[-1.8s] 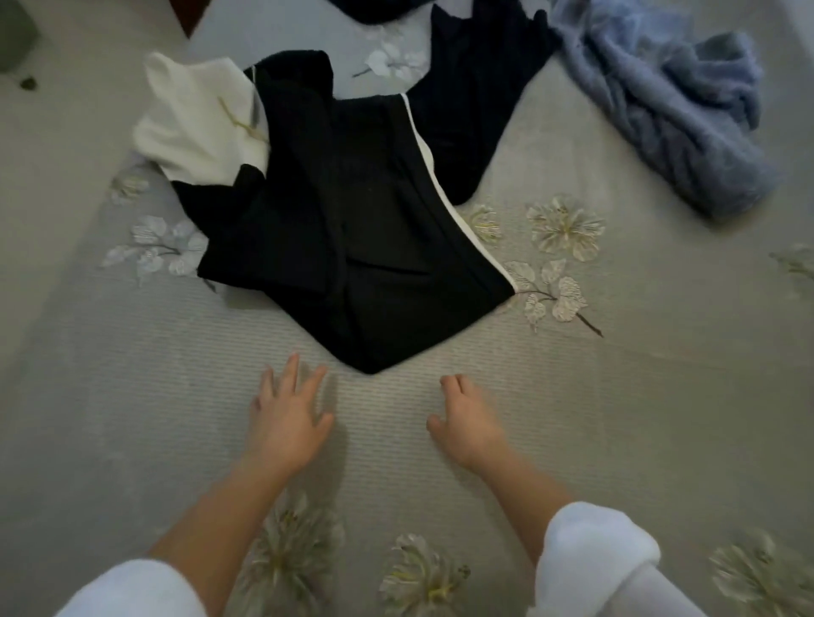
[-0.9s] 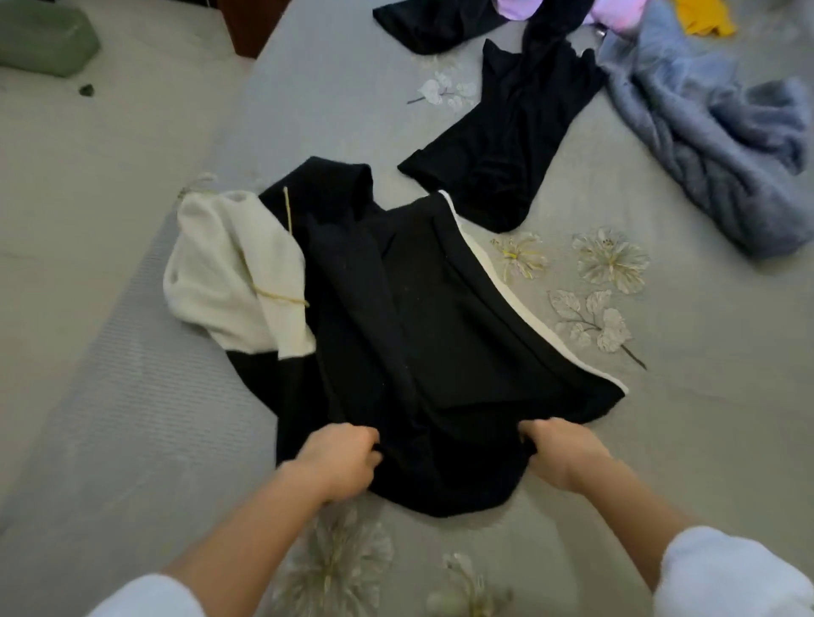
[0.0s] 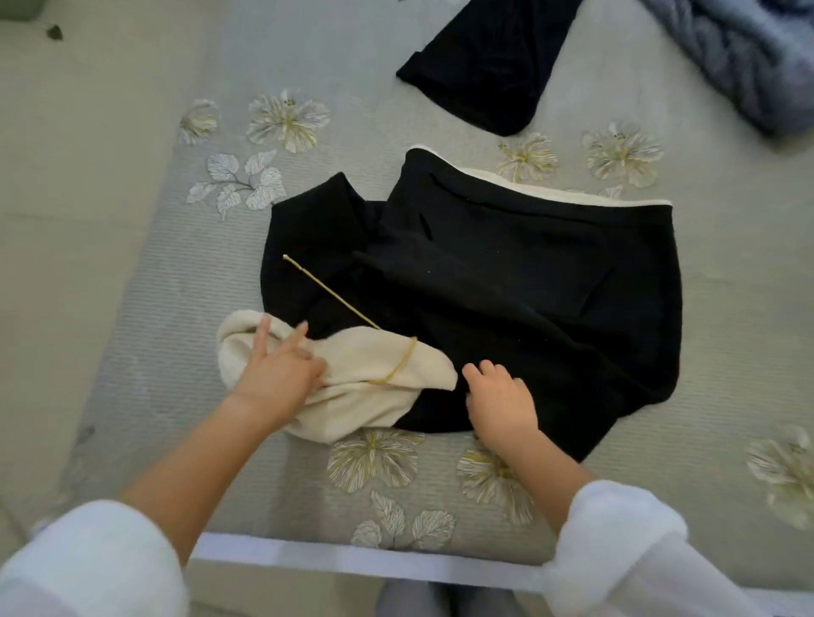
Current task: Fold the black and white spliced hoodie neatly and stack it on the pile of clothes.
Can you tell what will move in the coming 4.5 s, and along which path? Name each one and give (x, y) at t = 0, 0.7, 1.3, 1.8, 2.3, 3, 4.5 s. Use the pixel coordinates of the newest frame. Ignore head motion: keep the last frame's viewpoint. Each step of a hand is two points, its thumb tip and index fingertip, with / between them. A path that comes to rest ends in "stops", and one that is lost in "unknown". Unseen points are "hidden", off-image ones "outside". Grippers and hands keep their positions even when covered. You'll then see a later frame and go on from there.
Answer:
black hoodie with cream hood: (483, 312) (481, 316) (698, 283) hidden outside outside (686, 312)
left hand: (308, 372)/(310, 379) (344, 405)/(336, 414) (453, 260)/(441, 246) unknown
right hand: (468, 389)/(464, 366) (523, 459)/(516, 430) outside unknown

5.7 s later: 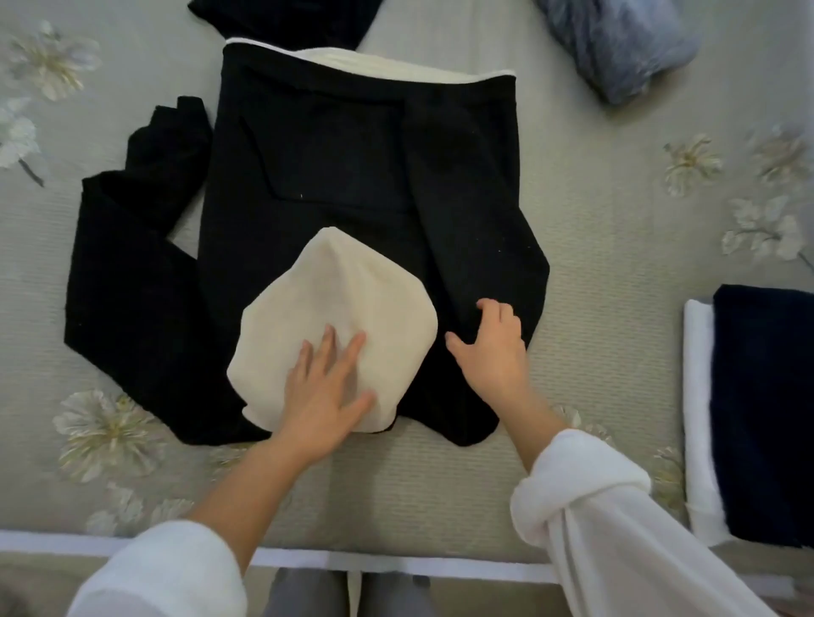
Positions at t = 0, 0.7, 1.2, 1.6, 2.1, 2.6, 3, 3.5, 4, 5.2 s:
black hoodie with cream hood: (356, 235) (368, 239) (374, 249) (366, 252) (344, 249) (299, 247) (288, 248) (315, 255) (331, 254) (397, 268)
left hand: (373, 385)/(358, 326) (448, 436)/(476, 374) (456, 447)/(455, 437) (453, 426)/(470, 420) (121, 327)/(83, 310) outside/(6, 277) outside/(26, 289) (288, 308)/(297, 268) (300, 340)/(306, 293) (465, 368)/(449, 322)
right hand: (451, 332)/(480, 302) (598, 406)/(616, 421) (712, 338)/(706, 337) (604, 340)/(655, 325) (280, 361)/(279, 318) (226, 356)/(245, 311) (211, 368)/(229, 320) (327, 353)/(349, 322) (318, 251)/(324, 206) (678, 342)/(679, 339)

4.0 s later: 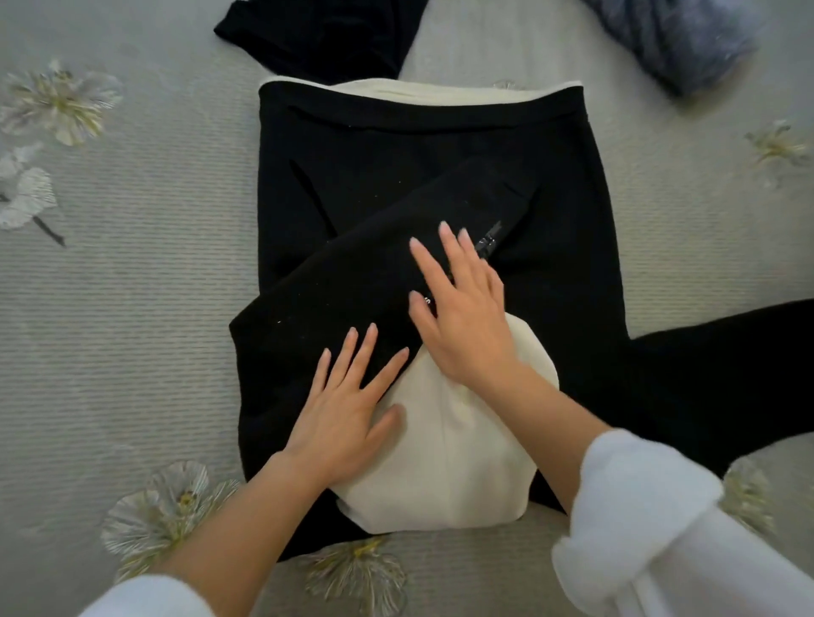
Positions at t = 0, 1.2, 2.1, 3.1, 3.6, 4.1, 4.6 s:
black hoodie with cream hood: (432, 293) (506, 300) (450, 305) (442, 311) (459, 350) (522, 611) (470, 436)
left hand: (401, 400)/(405, 342) (590, 409)/(561, 356) (593, 480)/(584, 462) (364, 555)/(399, 466) (364, 521)/(406, 477) outside (353, 326)/(366, 303)
right hand: (417, 291)/(421, 236) outside (536, 322)/(525, 268) (518, 537)/(488, 487) (567, 476)/(501, 452) outside (576, 326)/(532, 325)

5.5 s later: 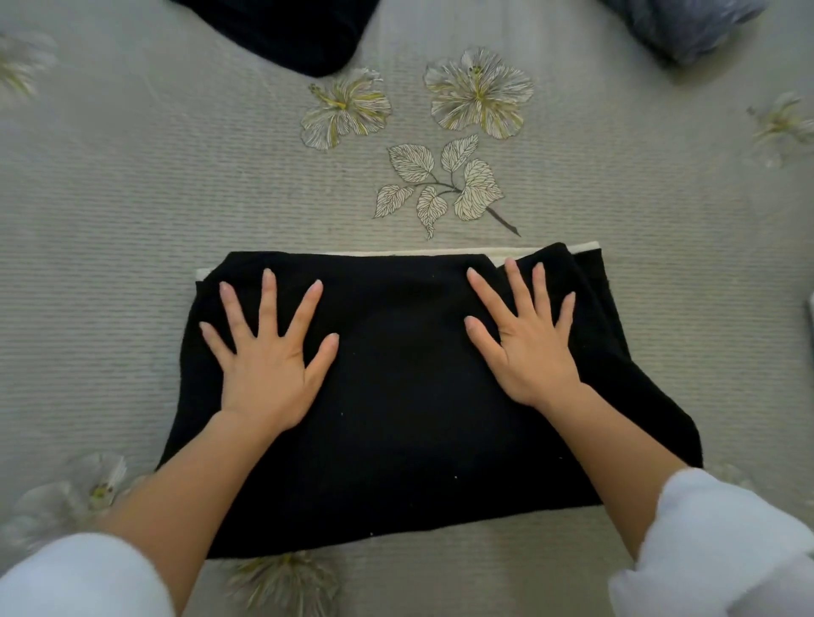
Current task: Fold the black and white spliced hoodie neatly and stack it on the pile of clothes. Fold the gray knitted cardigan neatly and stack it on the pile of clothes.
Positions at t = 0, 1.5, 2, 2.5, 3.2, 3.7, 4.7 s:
black hoodie with cream hood: (413, 394) hidden hidden outside hidden hidden hidden
gray knitted cardigan: (687, 25) (687, 25) (687, 25) (687, 25) (687, 25) (687, 25) outside
left hand: (333, 336)/(310, 281) outside outside outside outside (599, 239)/(587, 201) (566, 136)/(562, 93)
right hand: (469, 317)/(474, 270) outside outside outside outside (685, 277)/(703, 242) (641, 123)/(659, 67)

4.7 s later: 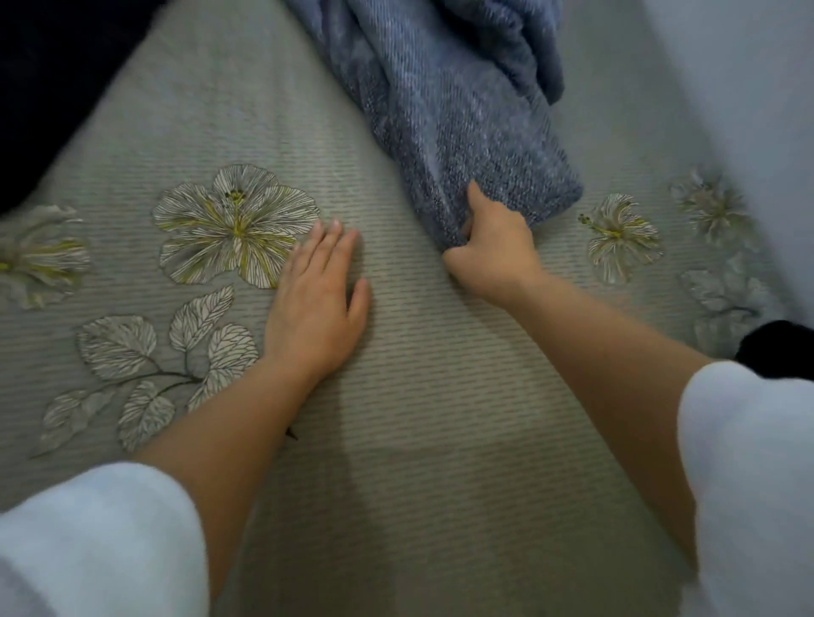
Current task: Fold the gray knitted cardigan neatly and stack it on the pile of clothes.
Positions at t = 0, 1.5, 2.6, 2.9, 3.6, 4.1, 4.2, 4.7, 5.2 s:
gray knitted cardigan: (458, 89) outside outside hidden hidden outside outside outside outside

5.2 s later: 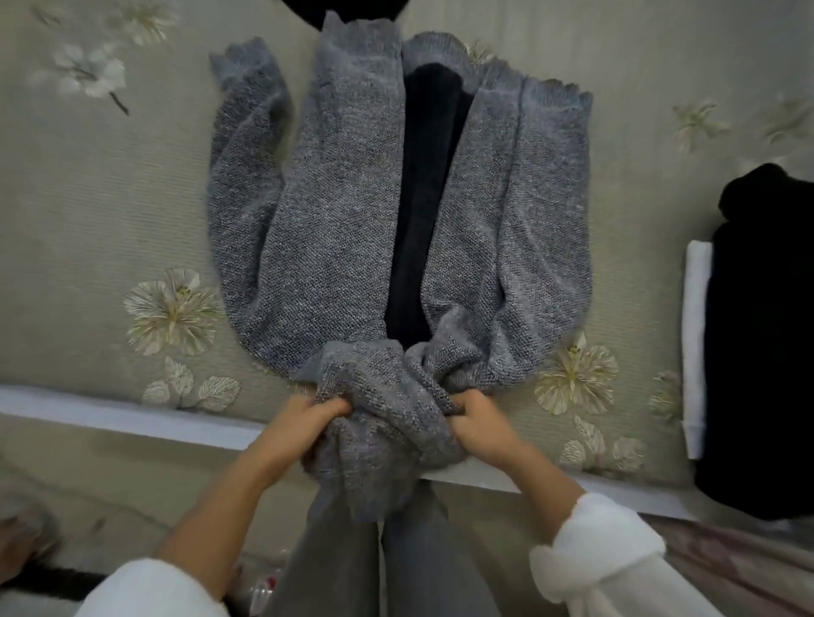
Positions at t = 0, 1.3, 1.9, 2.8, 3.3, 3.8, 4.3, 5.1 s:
gray knitted cardigan: (413, 242) (411, 223) (427, 185) (434, 179) (423, 193) (418, 222) (416, 233) (426, 245)
left hand: (352, 404)/(352, 419) (392, 281)/(393, 286) (413, 98)/(403, 67) (441, 87)/(441, 78) (409, 222)/(411, 217) (389, 287)/(393, 275) (382, 293)/(391, 268) (446, 323)/(438, 278)
right hand: (442, 423)/(443, 434) (424, 268)/(419, 268) (472, 110)/(483, 86) (465, 98)/(462, 91) (436, 208)/(437, 209) (413, 279)/(419, 281) (441, 284)/(434, 272) (593, 338)/(634, 328)

